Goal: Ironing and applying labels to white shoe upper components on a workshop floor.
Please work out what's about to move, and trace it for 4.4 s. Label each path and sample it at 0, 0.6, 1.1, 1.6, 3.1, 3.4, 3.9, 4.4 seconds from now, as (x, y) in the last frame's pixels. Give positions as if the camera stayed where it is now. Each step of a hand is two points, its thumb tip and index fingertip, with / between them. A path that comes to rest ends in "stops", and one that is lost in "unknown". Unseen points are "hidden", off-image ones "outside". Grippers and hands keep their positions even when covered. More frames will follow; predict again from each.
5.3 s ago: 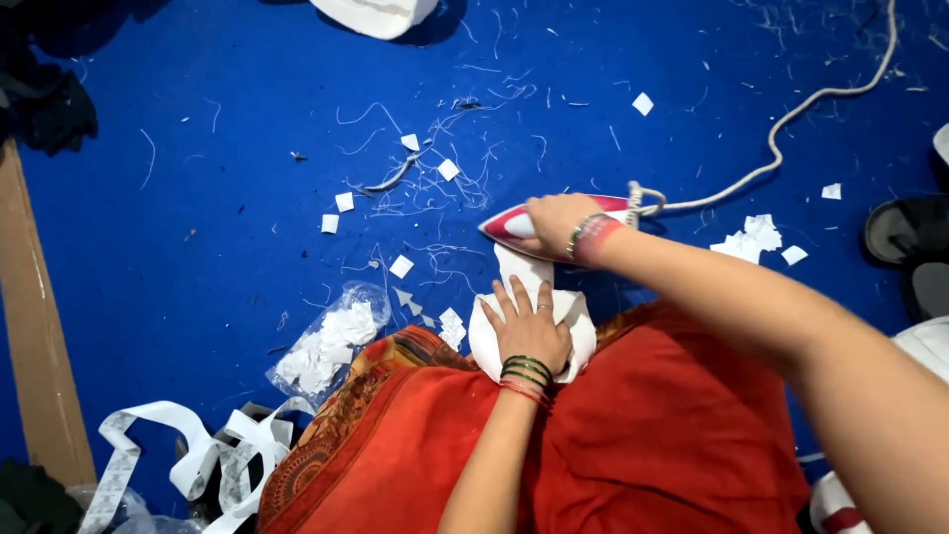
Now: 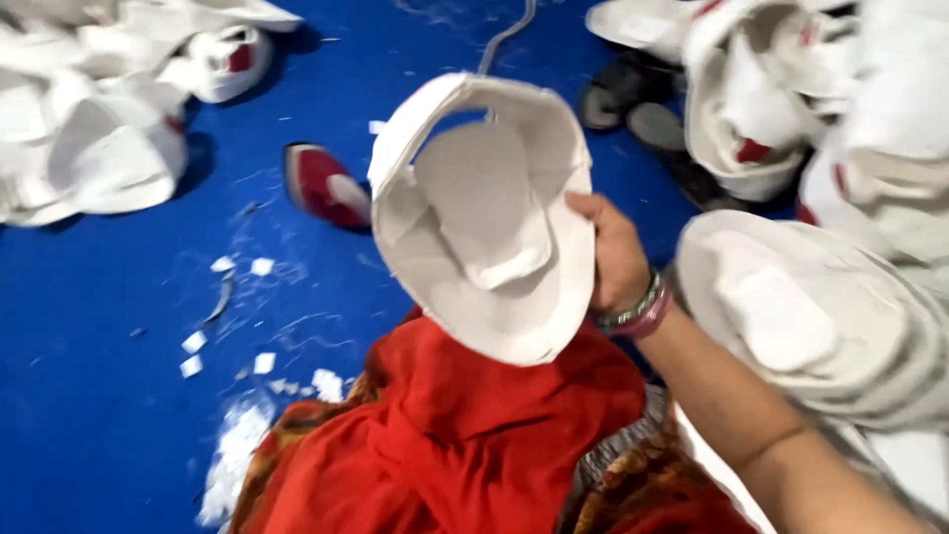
white fabric upper piece: (482, 220) (367, 359) (367, 304) (355, 308) (361, 325) (369, 327) (371, 330) (366, 335)
left hand: outside/(332, 445) (357, 358)/(346, 354) (361, 300)/(354, 309) (361, 307)/(346, 297) (379, 332)/(366, 313) stops
right hand: (573, 193)/(530, 195) (371, 264)/(367, 227) (408, 399)/(392, 335) (432, 238)/(423, 237) (406, 367)/(405, 353) (406, 366)/(393, 348) (365, 298)/(369, 294) (372, 285)/(371, 280)

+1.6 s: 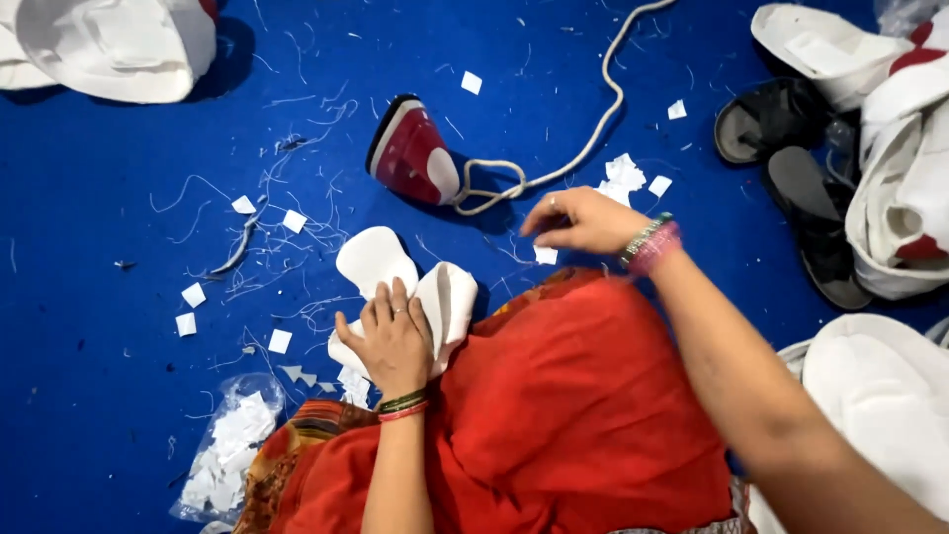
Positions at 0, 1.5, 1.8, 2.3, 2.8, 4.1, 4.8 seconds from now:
white fabric upper piece: (403, 300) (403, 320) (411, 322) (414, 328) (411, 338) (401, 335) (408, 331)
left hand: (411, 300)/(393, 282) (423, 332)/(411, 305) (419, 337)/(412, 308) (427, 334)/(415, 314) (425, 339)/(412, 316) (417, 319)/(394, 297) (422, 307)/(383, 288)
right hand: (534, 251)/(519, 242) (450, 387)/(450, 368) (446, 381)/(435, 356) (421, 294)/(426, 288) (416, 262)/(416, 255) (395, 263)/(394, 260) (399, 263)/(399, 257)

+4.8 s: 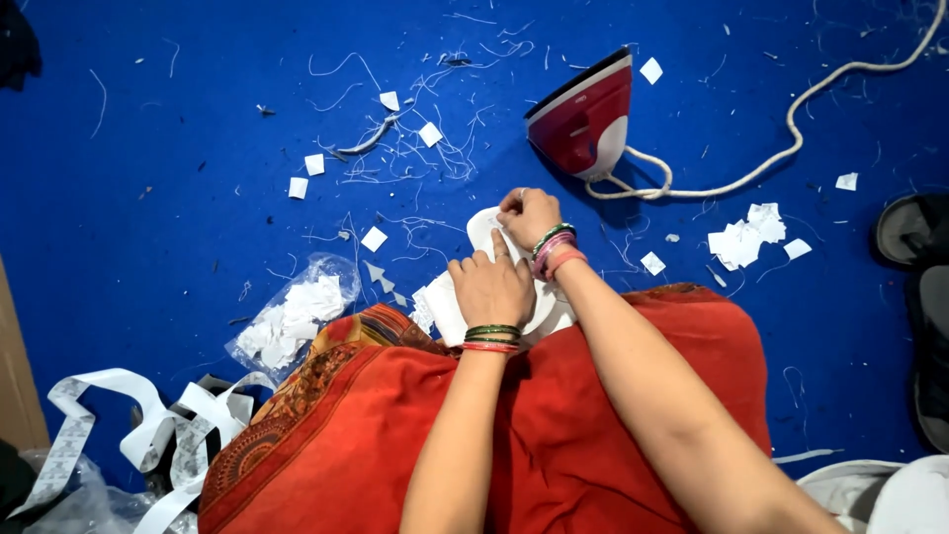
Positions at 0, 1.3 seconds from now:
red and white electric iron: (583, 122) (556, 192)
right hand: (506, 214)/(507, 209) (509, 203)/(540, 176)

